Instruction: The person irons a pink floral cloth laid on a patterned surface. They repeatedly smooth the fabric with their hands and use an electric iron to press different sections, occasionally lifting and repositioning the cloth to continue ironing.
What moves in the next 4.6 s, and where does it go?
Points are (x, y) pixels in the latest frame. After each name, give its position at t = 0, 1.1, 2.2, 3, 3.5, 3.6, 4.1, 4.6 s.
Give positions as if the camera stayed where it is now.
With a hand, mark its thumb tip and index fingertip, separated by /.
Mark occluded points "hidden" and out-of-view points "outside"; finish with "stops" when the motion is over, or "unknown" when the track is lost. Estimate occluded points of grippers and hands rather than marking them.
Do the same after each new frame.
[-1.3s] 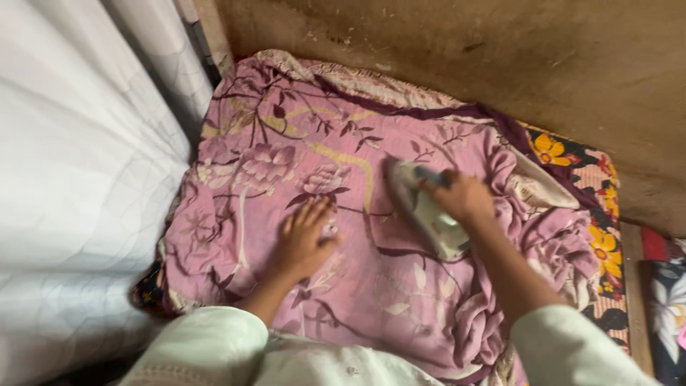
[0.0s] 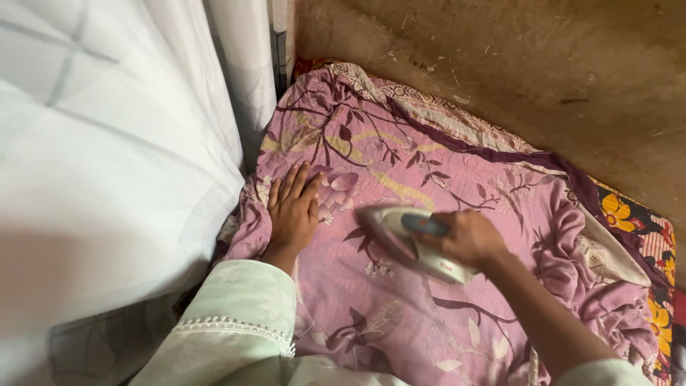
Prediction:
white and blue electric iron: (420, 242) (430, 299) (409, 236) (340, 240) (444, 296) (471, 294) (535, 311) (535, 262)
left hand: (314, 199)/(322, 176) (332, 271)/(328, 239) (315, 204)/(320, 183) (232, 169)/(253, 153) (414, 222)/(403, 190) (417, 235)/(413, 202) (403, 229)/(399, 198) (396, 229)/(393, 199)
right hand: (420, 238)/(428, 227) (420, 282)/(437, 284) (406, 210)/(426, 212) (311, 238)/(336, 238) (444, 275)/(457, 291) (480, 272)/(490, 293) (549, 286)/(544, 299) (548, 233)/(545, 250)

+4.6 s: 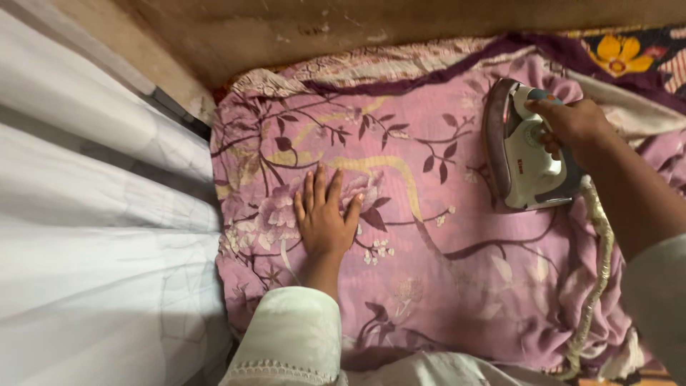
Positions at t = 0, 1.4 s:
white and blue electric iron: (534, 147) (308, 229)
left hand: (359, 198)/(340, 170) (217, 229)/(232, 209)
right hand: (532, 107)/(540, 127) (287, 232)/(306, 230)

